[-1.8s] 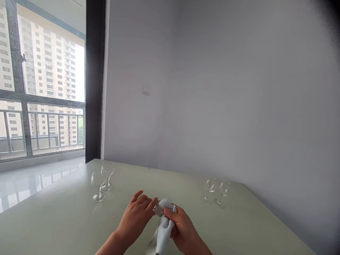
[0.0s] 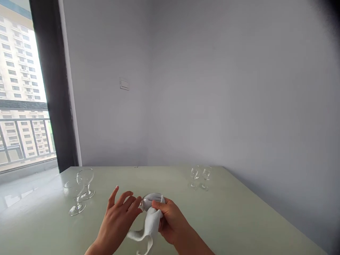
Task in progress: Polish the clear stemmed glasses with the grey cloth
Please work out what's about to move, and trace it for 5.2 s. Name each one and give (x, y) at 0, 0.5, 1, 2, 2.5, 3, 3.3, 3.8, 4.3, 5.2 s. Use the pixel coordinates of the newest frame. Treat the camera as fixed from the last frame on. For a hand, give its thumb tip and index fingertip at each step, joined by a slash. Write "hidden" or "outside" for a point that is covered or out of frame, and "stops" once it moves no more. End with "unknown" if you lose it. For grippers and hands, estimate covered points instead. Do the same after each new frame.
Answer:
grey cloth: (151, 220) (159, 232) (188, 210) (154, 193) (147, 199) (141, 206) (147, 209) (148, 228) (146, 201) (148, 201)
clear stemmed glass: (148, 203) (151, 226) (149, 214) hidden hidden (145, 201) (146, 202) (140, 205) (139, 208) (121, 197)
left hand: (139, 206)/(143, 199) (146, 230)/(144, 253) (142, 217)/(153, 233) unknown
right hand: (152, 201)/(151, 200) (168, 244)/(165, 243) (185, 199)/(181, 201) (149, 211)/(150, 191) unknown

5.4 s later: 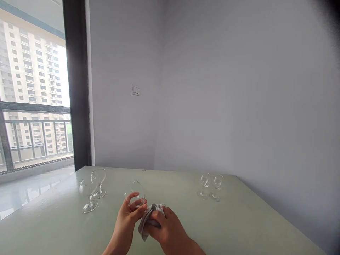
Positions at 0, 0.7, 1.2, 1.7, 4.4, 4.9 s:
grey cloth: (149, 218) (156, 233) (153, 239) (154, 235) (166, 225) (166, 219)
clear stemmed glass: (137, 200) (136, 198) (142, 205) (136, 209) (229, 187) (230, 187)
clear stemmed glass: (88, 195) (88, 195) (88, 195) (88, 195) (88, 195) (97, 193)
left hand: (145, 203)/(139, 194) (142, 201)/(138, 193) (152, 212)/(143, 197) (150, 211)/(144, 199) (151, 214)/(152, 210) unknown
right hand: (151, 224)/(145, 228) (158, 212)/(149, 212) (157, 211)/(149, 221) (156, 213)/(152, 221) (226, 199)/(226, 199) unknown

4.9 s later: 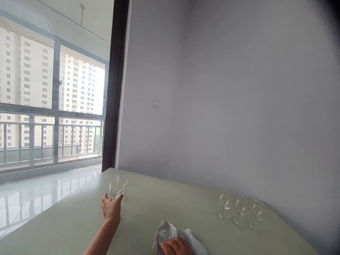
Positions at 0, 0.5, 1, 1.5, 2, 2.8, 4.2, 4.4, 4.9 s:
grey cloth: (184, 233) (185, 226) (185, 219) (182, 234) (187, 238) (193, 238) (194, 238) (193, 240) (218, 232)
clear stemmed glass: (124, 193) (130, 193) (171, 219) (177, 228) (183, 232) (188, 222) (186, 225) (187, 229) (196, 249)

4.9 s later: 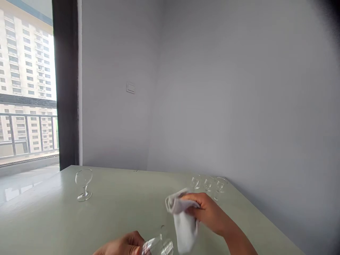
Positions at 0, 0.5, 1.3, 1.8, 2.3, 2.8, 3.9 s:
grey cloth: (183, 218) (160, 241) (153, 218) (154, 228) (150, 235) (145, 233) (133, 239)
clear stemmed glass: (158, 244) (151, 248) (152, 208) (155, 212) (144, 214) (125, 199) (128, 201)
left hand: (142, 249)/outside outside (148, 226)/(147, 208) (148, 219)/(151, 212) (149, 216)/(143, 209) (130, 199)/(130, 198) (136, 204)/(135, 200)
right hand: (184, 210)/(180, 214) (162, 246)/(150, 242) (155, 217)/(150, 216) (150, 222)/(145, 225) (140, 243)/(142, 246) (142, 234)/(140, 233) (137, 237)/(136, 231)

